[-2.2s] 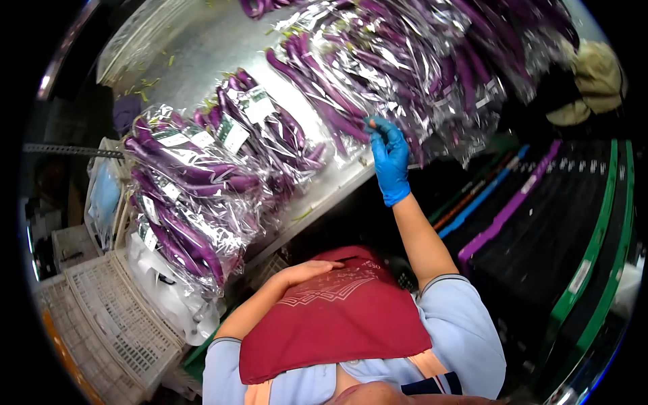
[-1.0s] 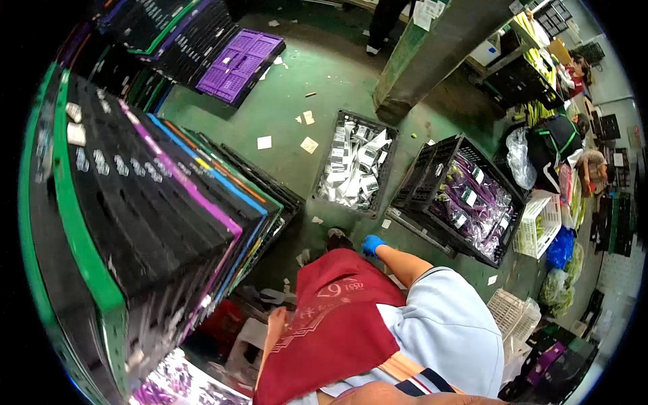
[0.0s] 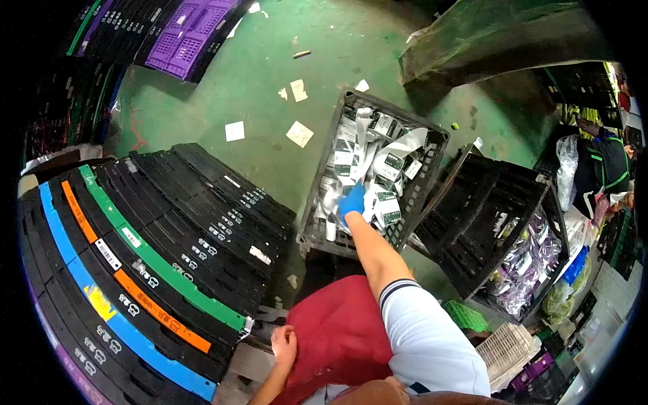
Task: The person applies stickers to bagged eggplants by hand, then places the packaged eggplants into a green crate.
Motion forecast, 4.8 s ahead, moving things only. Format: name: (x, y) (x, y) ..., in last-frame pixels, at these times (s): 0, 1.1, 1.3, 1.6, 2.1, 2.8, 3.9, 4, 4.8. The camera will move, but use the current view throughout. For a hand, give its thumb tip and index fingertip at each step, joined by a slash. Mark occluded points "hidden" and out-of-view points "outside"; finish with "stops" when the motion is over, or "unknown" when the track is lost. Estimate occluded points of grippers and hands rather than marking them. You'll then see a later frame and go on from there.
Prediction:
long strip of green and white labels: (349, 162) (349, 162) (349, 162) (349, 162) (367, 165) (221, 188) hidden hidden outside
tangled bunch of label strips: (373, 172) (558, 325) (575, 360) (576, 361) (560, 308) (566, 288) hidden hidden hidden
left hand: (294, 333)/(292, 329) (424, 247)/(439, 216) (429, 346)/(441, 337) (413, 367)/(411, 362) (381, 195)/(385, 180) (92, 320)/(39, 274) unknown
right hand: (338, 196)/(359, 180) (484, 378)/(482, 365) (481, 386)/(481, 372) (478, 392)/(479, 377) (469, 347)/(469, 334) (506, 364)/(511, 347) unknown

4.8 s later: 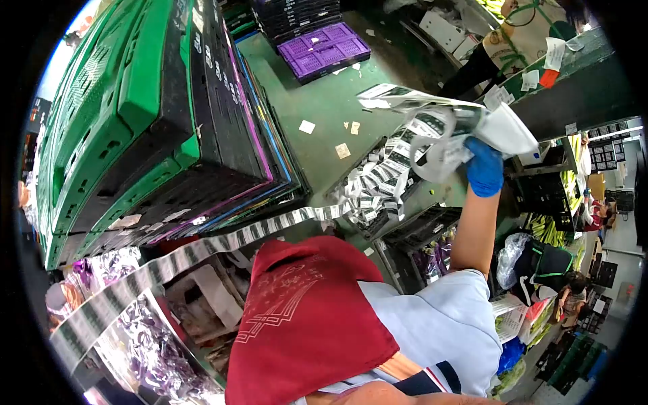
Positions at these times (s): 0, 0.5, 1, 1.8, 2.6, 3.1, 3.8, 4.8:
long strip of green and white labels: (167, 268) (182, 291) (190, 280) (173, 308) (127, 331) (132, 334) (129, 324) (128, 307)
tangled bunch of label strips: (451, 130) (527, 163) (445, 156) hidden hidden hidden hidden hidden
left hand: (73, 355)/(69, 349) (83, 341)/(76, 333) (101, 324)/(93, 314) (194, 330)/(167, 320) (133, 337)/(127, 329) (136, 339)/(135, 334) (132, 328)/(131, 322) (134, 311)/(136, 305)
right hand: (467, 143)/(474, 116) (559, 178)/(571, 160) (453, 173)/(460, 155) (162, 284)/(158, 291) (117, 330)/(116, 329) (111, 324)/(109, 322) (122, 318)/(125, 317) (112, 290)/(111, 293)

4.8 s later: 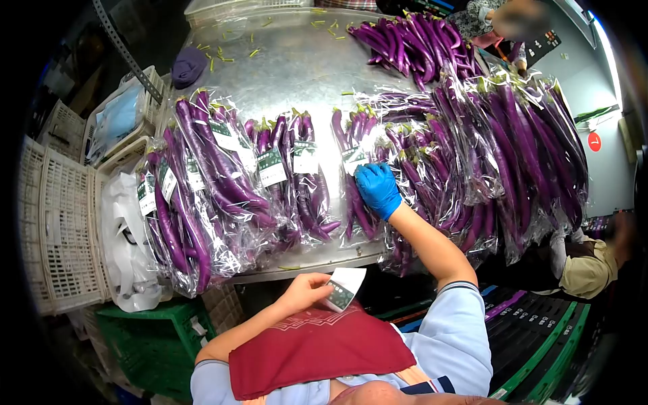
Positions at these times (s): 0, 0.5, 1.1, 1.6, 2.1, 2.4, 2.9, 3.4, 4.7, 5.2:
long strip of green and white labels: (344, 288) (346, 286) (327, 288) (335, 294) (350, 293) (324, 291) (321, 254) (318, 271) (340, 291) (338, 288)
clear bag of eggplants: (357, 174) (358, 173) (330, 166) (285, 169) stops
clear bag of eggplants: hidden hidden hidden (536, 147) (527, 117) (352, 181) (341, 185) (341, 185) (341, 185) (346, 192)
green and white sticker: (354, 160) (354, 163) (332, 149) (271, 157) stops
left hand: (332, 288)/(337, 282) (333, 286)/(338, 280) (315, 286)/(321, 280) (320, 290)/(327, 287) (336, 291)/(344, 287) (315, 282)/(324, 271) (306, 261)/(313, 241) (310, 297)/(320, 289) (330, 300)/(333, 299) (329, 296)/(333, 294)
right hand: (361, 182)/(358, 175) (362, 147)/(372, 141) (340, 124)/(330, 122) (409, 132)/(415, 106) (532, 151)/(539, 134) (374, 168)/(370, 163) (337, 225)/(326, 231) (340, 240)/(348, 229) (354, 205)/(351, 197) (358, 177)/(358, 184)

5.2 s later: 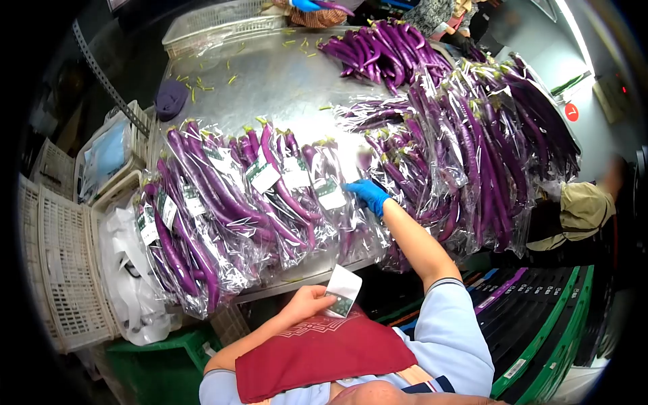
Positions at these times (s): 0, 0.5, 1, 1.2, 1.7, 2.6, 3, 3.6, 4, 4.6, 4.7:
long strip of green and white labels: (342, 291) (333, 296) (323, 296) (331, 295) (352, 289) (314, 278) (331, 268) (329, 272) (343, 286) (351, 275) (352, 274)
clear bag of eggplants: (336, 200) (360, 189) (267, 182) (261, 180) stops
clear bag of eggplants: hidden hidden (553, 124) (553, 124) (541, 104) (337, 196) (337, 187) stops
green and white sticker: (329, 193) (351, 185) (249, 169) stops
green and white sticker: hidden hidden hidden hidden hidden hidden hidden hidden (355, 210) (339, 180) (339, 179)
left hand: (334, 299)/(338, 297) (325, 304)/(328, 303) (317, 305)/(320, 302) (322, 302)/(326, 300) (344, 297)/(349, 295) (308, 281)/(315, 265) (327, 294)/(334, 287) (327, 297)/(331, 296) (334, 305)/(338, 305) (338, 302)/(340, 301) (339, 300)/(341, 300)
right hand: (345, 185)/(346, 192) (371, 158)/(368, 151) (281, 168)/(282, 152) (470, 102)/(478, 82) (557, 122)/(565, 118) (348, 209)/(353, 212) (346, 230)/(347, 222) (332, 298)/(332, 288) (364, 191)/(361, 191) (349, 199)/(345, 191) (351, 196)/(352, 184)

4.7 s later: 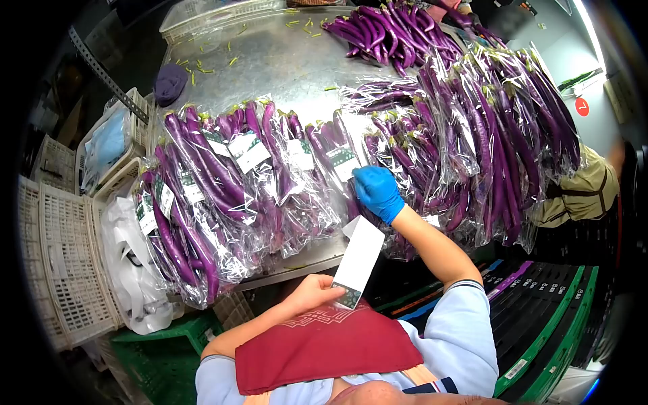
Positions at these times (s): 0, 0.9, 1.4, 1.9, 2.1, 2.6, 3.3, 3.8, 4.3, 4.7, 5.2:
long strip of green and white labels: (356, 263) (336, 299) (348, 284) (362, 289) (351, 291) (324, 263) (328, 266) (332, 274) (354, 281) (347, 275) (343, 271)
clear bag of eggplants: (344, 167) (204, 186) (202, 202) stops
clear bag of eggplants: hidden hidden (501, 156) (436, 112) (344, 172) (338, 186) stops
green and white sticker: (344, 163) (190, 176) (183, 188) stops
green and white sticker: hidden hidden hidden hidden hidden hidden hidden hidden (375, 142) (365, 130) (356, 120)
left hand: (342, 291)/(344, 290) (330, 306)/(331, 304) (333, 301)/(338, 299) (351, 302)/(358, 299) (339, 300)/(348, 293) (326, 270)/(327, 241) (329, 281)/(334, 276) (337, 294)/(340, 294) (343, 294)/(348, 296) (339, 284)/(343, 284) (336, 280)/(339, 281)
right hand: (357, 181)/(358, 168) (195, 223)/(193, 177) (518, 149)/(533, 143) (461, 100)/(453, 97) (351, 150)/(353, 151) (353, 217)/(345, 227) (356, 257)/(355, 250) (339, 290)/(336, 281) (384, 125)/(380, 122) (365, 80)/(367, 80) (369, 114)/(377, 115)

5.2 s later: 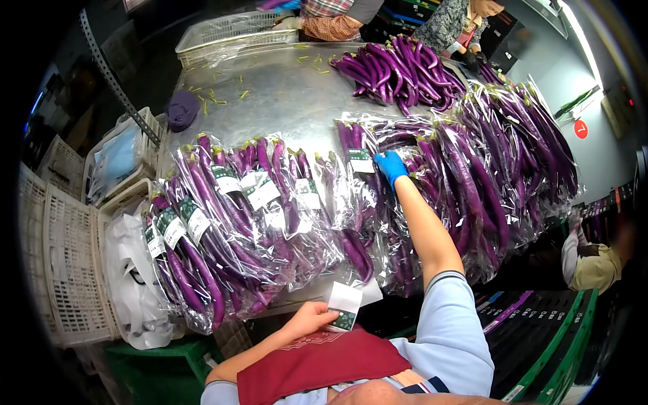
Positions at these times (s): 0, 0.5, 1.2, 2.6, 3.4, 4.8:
long strip of green and white labels: (344, 306) (342, 311) (332, 313) (347, 307) (355, 325) (366, 327)
clear bag of eggplants: (361, 170) (362, 177) (256, 206) stops
green and white sticker: (361, 161) (358, 159) (243, 178) stops
left hand: (337, 314)/(341, 315) (335, 321)/(340, 321) (323, 319)/(331, 312) (346, 323)/(351, 322) (346, 332)/(346, 331) (355, 326)/(361, 322)
right hand: (374, 155)/(381, 156) (365, 142)/(370, 137) (310, 206)/(314, 209) (364, 284)/(361, 279) (358, 227)/(351, 214) (331, 194)/(340, 174)

